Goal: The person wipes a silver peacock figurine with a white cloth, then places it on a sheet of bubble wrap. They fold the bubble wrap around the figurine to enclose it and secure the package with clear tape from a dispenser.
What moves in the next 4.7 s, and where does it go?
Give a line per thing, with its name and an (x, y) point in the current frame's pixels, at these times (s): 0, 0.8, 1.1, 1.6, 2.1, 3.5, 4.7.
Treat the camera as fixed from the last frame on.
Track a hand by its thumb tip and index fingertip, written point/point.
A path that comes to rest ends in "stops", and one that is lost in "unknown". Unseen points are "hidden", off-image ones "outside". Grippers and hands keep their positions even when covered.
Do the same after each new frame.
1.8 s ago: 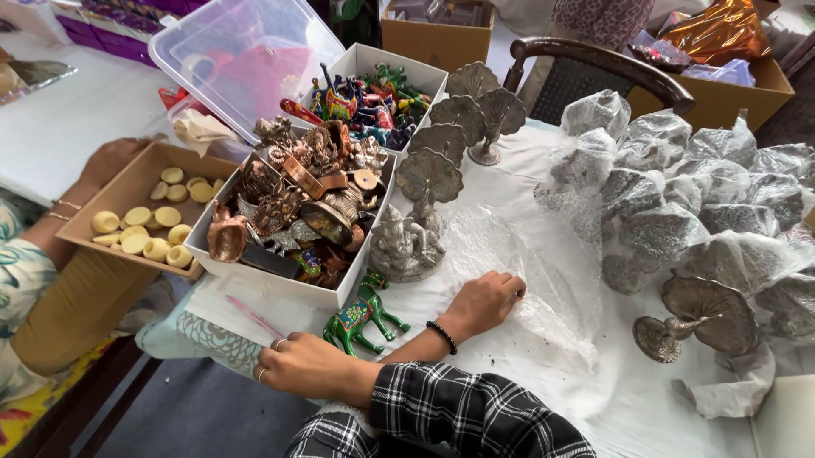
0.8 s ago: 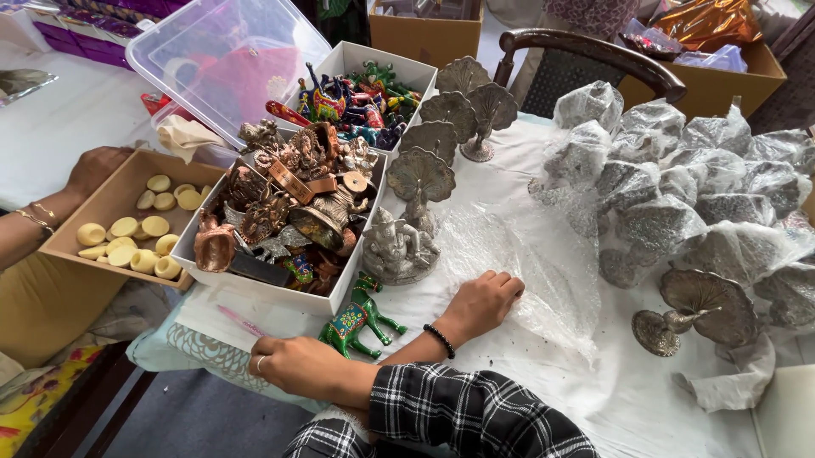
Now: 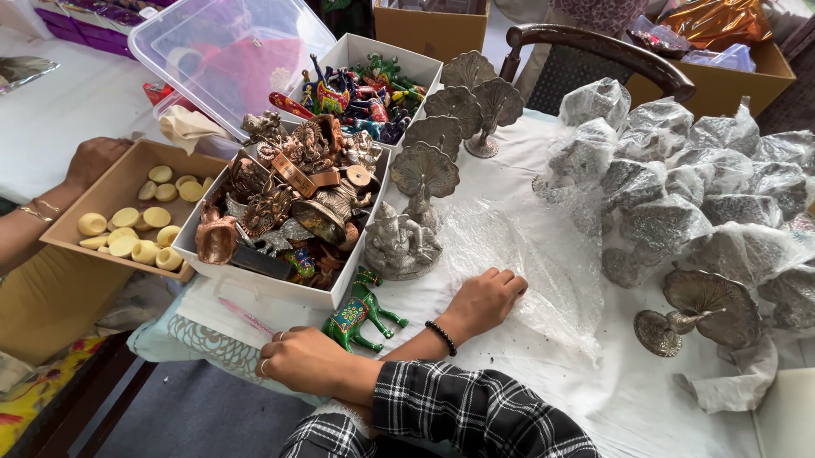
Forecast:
clear bubble wrap sheet: (525, 274) (525, 274) (531, 268) (530, 270) (530, 272) (535, 286) (542, 265)
left hand: (520, 294)/(520, 288) (523, 296)/(520, 278) (520, 297)/(516, 272) (526, 297)/(521, 265) (523, 287)/(524, 288) (518, 289)/(522, 279) (509, 273)/(492, 291)
right hand: (275, 372)/(266, 373) (296, 404)/(296, 392) (486, 319)/(486, 298) (550, 310)/(552, 293) (562, 321)/(551, 300) (527, 338)/(532, 312) (540, 331)/(566, 305)

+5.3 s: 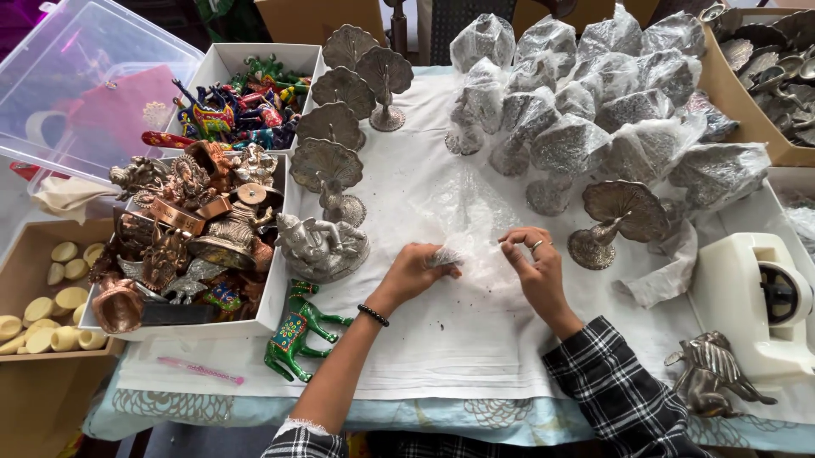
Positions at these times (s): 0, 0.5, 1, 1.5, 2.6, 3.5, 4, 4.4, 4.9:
clear bubble wrap sheet: (474, 235) (506, 250) (459, 260) (443, 259) (467, 283) (473, 288) (476, 261) (449, 228) (455, 234)
silver peacock figurine: (616, 220) (616, 220) (616, 220) (616, 220) (616, 220) (617, 228) (610, 229) (608, 240) (588, 250)
left hand: (455, 273)/(456, 266) (449, 265)/(452, 259) (393, 241)/(417, 221) (385, 228)/(405, 224) (480, 316)/(484, 271) (470, 300)/(472, 260) (456, 293)/(472, 256) (437, 266)/(452, 246) (423, 250)/(431, 228)
right hand: (502, 244)/(504, 249) (576, 225)/(570, 229) (487, 331)/(476, 323) (506, 275)/(516, 258) (489, 278)/(490, 240) (597, 222)/(604, 208) (613, 234)/(607, 209) (622, 239)/(602, 224) (620, 227)/(598, 222)

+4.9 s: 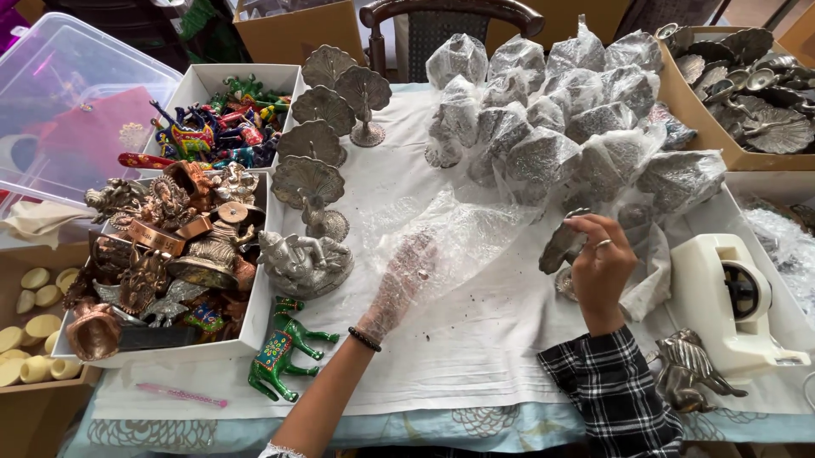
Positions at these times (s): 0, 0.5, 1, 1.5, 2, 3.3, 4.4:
clear bubble wrap sheet: (439, 242) (426, 282) (435, 282) (429, 294) stops
silver peacock figurine: (569, 251) (578, 269) (594, 273) (592, 243) (545, 268) (473, 285) (473, 274)
left hand: (410, 259)/(417, 237) (456, 313)/(471, 311) (474, 340)/(487, 301) (478, 348)/(494, 313) (487, 372)/(521, 344) (449, 289)/(451, 283) (420, 260)/(423, 237)
right hand: (597, 227)/(576, 223) (553, 246)/(580, 241) (614, 241)/(617, 210) (631, 268)/(604, 269) (570, 246)/(584, 240) (503, 265)/(512, 272) (510, 263)/(517, 267)

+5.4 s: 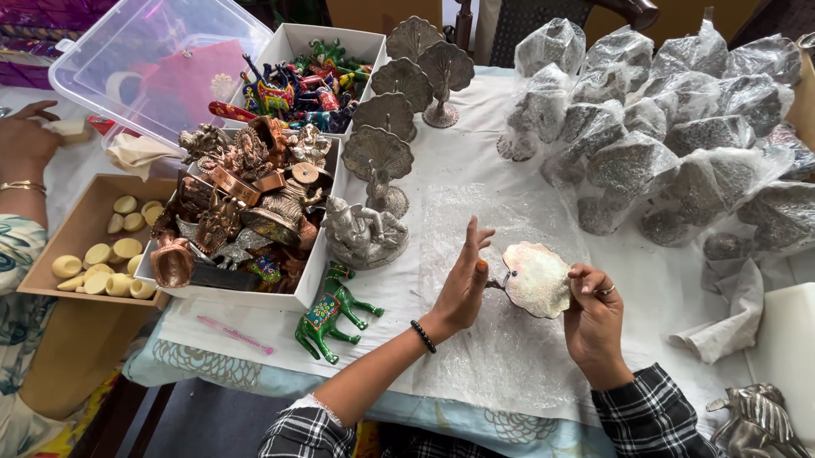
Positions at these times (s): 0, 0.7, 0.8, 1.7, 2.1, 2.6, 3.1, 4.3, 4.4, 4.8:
clear bubble wrap sheet: (506, 299) (506, 299) (506, 299) (506, 299) (489, 289) (483, 292) (474, 275) (508, 252) (511, 251) (514, 257)
silver peacock figurine: (531, 281) (526, 281) (526, 281) (527, 276) (529, 276) (522, 272) (518, 264) (510, 274) stops
left hand: (482, 264)/(472, 217) (494, 261)/(481, 221) (498, 260)/(491, 228) (492, 257)/(493, 246) (494, 258)/(494, 250) (479, 251)/(487, 249) (484, 252)/(486, 248) (438, 242)/(444, 214) (428, 225)/(431, 209) (518, 296)/(525, 267)
right hand: (576, 278)/(587, 292) (573, 280)/(564, 283) (570, 282)/(557, 282) (536, 406)/(520, 389) (550, 359)/(526, 346) (537, 369)/(509, 357) (535, 290)/(530, 280) (519, 252)/(519, 250) (519, 252)/(519, 250) (525, 251)/(524, 241)

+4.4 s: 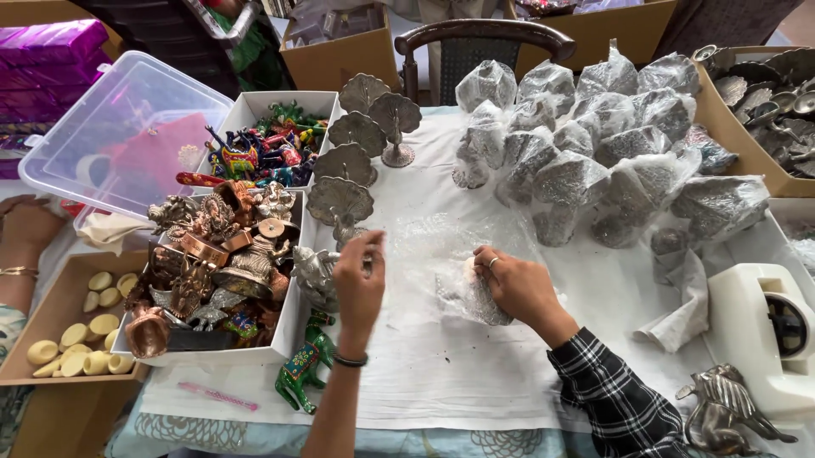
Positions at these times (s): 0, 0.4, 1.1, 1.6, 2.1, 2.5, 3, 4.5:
clear bubble wrap sheet: (458, 267) (459, 271) (476, 275) (467, 273) (471, 275) stops
left hand: (391, 255)/(391, 240) (482, 309)/(484, 280) (480, 313)/(478, 286) (480, 315)/(478, 289) (479, 314)/(476, 288) (486, 310)/(482, 287) (523, 280)/(485, 276) (514, 245)/(507, 247)
right hand: (478, 267)/(479, 266) (484, 266)/(482, 257) (550, 262)/(542, 250) (562, 272)/(555, 267) (570, 296)/(558, 276) (560, 285)/(552, 276) (532, 280)/(527, 266) (548, 283)/(544, 268)

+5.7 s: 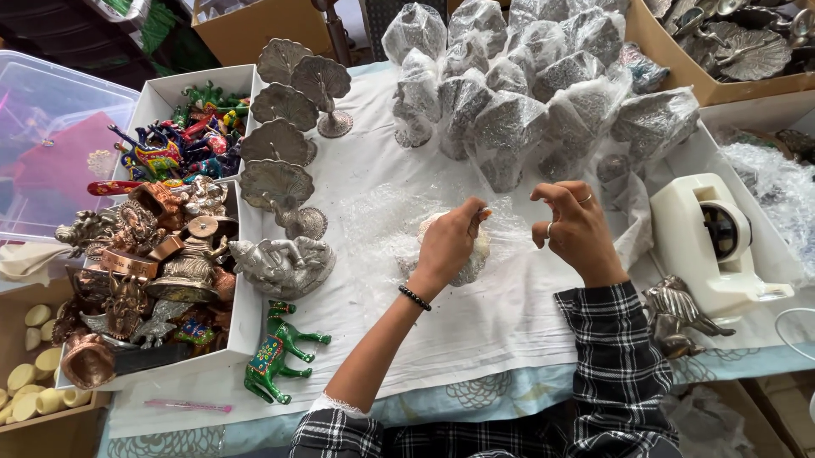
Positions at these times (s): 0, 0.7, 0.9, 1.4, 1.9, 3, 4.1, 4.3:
clear bubble wrap sheet: (427, 235) (443, 238) (446, 238) (433, 244) (455, 241) (424, 235) (439, 239) (442, 239)
left hand: (486, 213)/(479, 209) (492, 226)/(486, 221) (489, 228)/(483, 225) (483, 229)/(475, 227) (494, 226)/(482, 226) (479, 250)/(477, 216) (347, 229)/(336, 209) (378, 225)/(373, 212)
right hand: (539, 218)/(538, 228) (549, 193)/(551, 189) (543, 191)/(543, 198) (537, 205)/(568, 197) (574, 199)/(578, 201) (478, 252)/(471, 224) (483, 244)/(478, 225) (485, 243)/(480, 226)

